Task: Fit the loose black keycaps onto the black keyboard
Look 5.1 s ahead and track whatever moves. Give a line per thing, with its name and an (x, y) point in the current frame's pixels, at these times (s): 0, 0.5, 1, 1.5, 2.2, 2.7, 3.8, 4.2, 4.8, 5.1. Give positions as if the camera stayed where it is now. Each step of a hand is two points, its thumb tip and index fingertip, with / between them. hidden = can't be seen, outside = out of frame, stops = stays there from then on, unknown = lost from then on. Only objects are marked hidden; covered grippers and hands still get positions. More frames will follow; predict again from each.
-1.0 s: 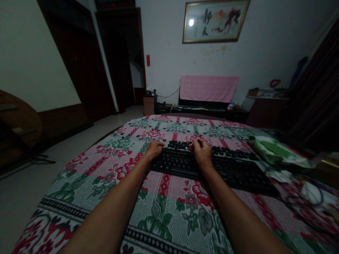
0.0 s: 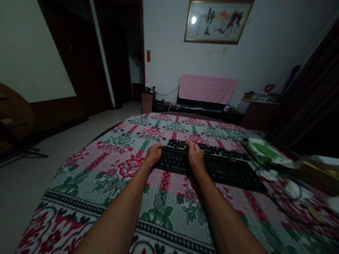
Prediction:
small dark-handled prying tool: (193, 145) (190, 147) (189, 147) (183, 147) (174, 148) (170, 146) (180, 142) (181, 142) (179, 144) (182, 143)
left hand: (159, 150)/(165, 146) (159, 150)/(164, 147) (159, 150)/(163, 147) (159, 150)/(164, 147) (159, 150)/(164, 147) (160, 150)/(164, 147) (160, 149)/(164, 147) (170, 152)/(173, 150) (169, 155)/(172, 152) (168, 154)/(170, 150)
right hand: (191, 141)/(185, 145) (185, 145)/(185, 146) (184, 143)/(180, 146) (178, 148)/(176, 146) (171, 149)/(169, 148) (167, 149)/(165, 147) (176, 142)/(175, 143) (177, 140)/(176, 143) (175, 143)/(174, 145) (179, 140)/(179, 142)

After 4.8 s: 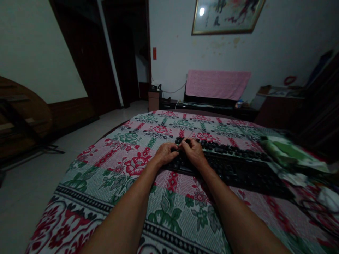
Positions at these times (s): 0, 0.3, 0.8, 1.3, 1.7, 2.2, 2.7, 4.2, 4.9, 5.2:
small dark-handled prying tool: (188, 142) (191, 141) (196, 140) (198, 140) (197, 140) (191, 141) (185, 142) (176, 142) (186, 136) (184, 138)
black keycap: (177, 148) (174, 148) (171, 139) (173, 140) (172, 140) hidden hidden hidden hidden hidden
left hand: (177, 153)/(180, 151) (175, 152)/(177, 149) (171, 142)/(173, 139) (172, 143)/(174, 139) (172, 143)/(173, 139) (169, 142)/(170, 139) (166, 146)/(169, 143) (167, 146)/(170, 144) (176, 148)/(179, 143) (173, 147)/(177, 145)
right hand: (183, 141)/(182, 143) (188, 137)/(187, 140) (192, 136)/(191, 139) (193, 136)/(192, 139) (193, 136)/(192, 139) (187, 138)/(184, 139) (179, 142)/(178, 141) (172, 143)/(171, 143) (183, 135)/(182, 136) (180, 137)/(179, 138)

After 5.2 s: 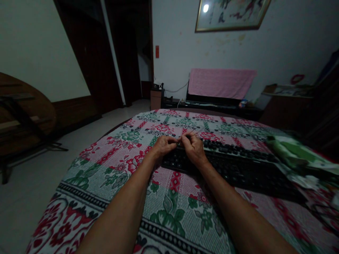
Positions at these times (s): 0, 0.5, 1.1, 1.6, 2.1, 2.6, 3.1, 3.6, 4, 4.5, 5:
small dark-handled prying tool: (188, 137) (195, 138) (193, 140) (193, 140) (186, 140) (180, 141) (175, 142) (173, 141) (179, 139) (181, 139) (183, 137)
black keycap: (176, 143) (164, 142) (171, 137) (172, 137) hidden hidden hidden hidden hidden hidden hidden
left hand: (176, 146)/(180, 144) (164, 145)/(166, 141) (171, 141)/(172, 136) (171, 142)/(173, 137) (167, 144)/(168, 139) (168, 148)/(170, 145) (168, 149)/(171, 147) (168, 149)/(172, 148) (168, 149)/(172, 146) (169, 148)/(171, 147) (170, 143)/(170, 141)
right hand: (183, 135)/(182, 137) (190, 135)/(188, 139) (189, 137)/(186, 141) (188, 137)/(186, 141) (181, 139)/(179, 139) (174, 141)/(174, 139) (169, 143)/(169, 143) (169, 143)/(168, 142) (175, 138)/(175, 140) (176, 137)/(176, 139) (180, 137)/(179, 137)

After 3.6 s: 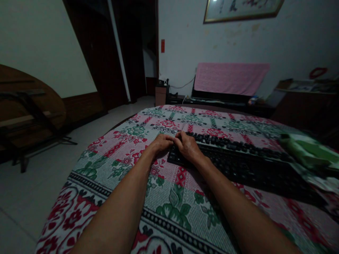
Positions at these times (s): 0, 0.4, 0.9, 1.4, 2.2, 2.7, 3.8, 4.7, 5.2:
small dark-handled prying tool: (180, 136) (185, 135) (187, 134) (190, 132) (194, 135) (193, 135) (182, 140) (185, 139) (194, 132)
black keycap: hidden (175, 141) (176, 141) (173, 138) (171, 135) (171, 135) hidden hidden hidden
left hand: (174, 144)/(178, 144) (173, 145)/(178, 142) (175, 144)/(177, 143) (176, 138)/(176, 136) (170, 137)/(168, 136) (173, 134)/(169, 135) (174, 134)/(169, 134) (169, 133)/(169, 135) (185, 132)/(180, 138)
right hand: (175, 138)/(174, 138) (181, 133)/(181, 135) (182, 132)/(182, 134) (186, 132)/(185, 132) (189, 133)/(188, 135) (189, 134)/(187, 135) (177, 142)/(176, 142) (180, 137)/(180, 139) (193, 126)/(194, 129)

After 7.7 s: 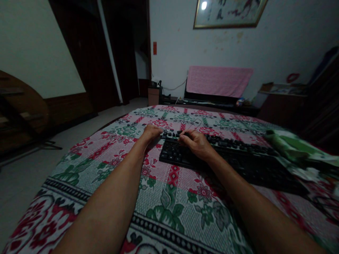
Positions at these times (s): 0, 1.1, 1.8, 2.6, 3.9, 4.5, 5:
small dark-handled prying tool: (186, 135) (176, 138) (178, 136) (190, 132) (201, 133) (204, 131) (199, 134)
black keycap: hidden hidden (173, 140) (177, 142) (179, 136) (169, 129) (170, 133)
left hand: (163, 132)/(162, 134) (172, 141)/(170, 142) (171, 142)/(172, 144) (178, 144)/(177, 144) (178, 141)/(182, 140) (168, 131)/(171, 127) (170, 137)/(172, 133)
right hand: (180, 136)/(179, 138) (173, 141)/(171, 142) (175, 137)/(173, 136) (185, 129)/(183, 132) (196, 132)/(195, 136) (199, 130)/(197, 135) (194, 132)/(192, 138)

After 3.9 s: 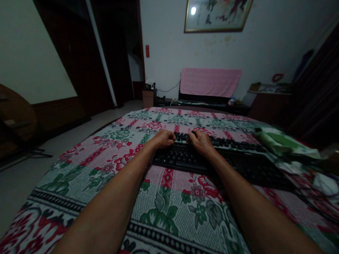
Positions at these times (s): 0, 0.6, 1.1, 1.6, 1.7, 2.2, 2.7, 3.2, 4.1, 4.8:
small dark-handled prying tool: (194, 133) (196, 132) (192, 135) (190, 135) (190, 135) (190, 135) (195, 138) (191, 142) (191, 143) (196, 137)
black keycap: (173, 138) (163, 131) (164, 135) hidden hidden hidden hidden hidden hidden hidden
left hand: (172, 143)/(175, 141) (162, 133)/(164, 129) (164, 139)/(166, 135) (163, 141)/(165, 137) (163, 141)/(165, 137) (164, 139)/(165, 135) (166, 138)/(167, 135) (171, 141)/(172, 138) (169, 141)/(171, 139) (167, 140)/(170, 139)
right hand: (189, 133)/(188, 137) (191, 131)/(189, 136) (186, 133)/(185, 138) (185, 135)/(184, 140) (185, 135)/(184, 140) (185, 135)/(184, 140) (190, 135)/(188, 139) (186, 140)/(183, 144) (184, 142)/(183, 145) (188, 136)/(187, 139)

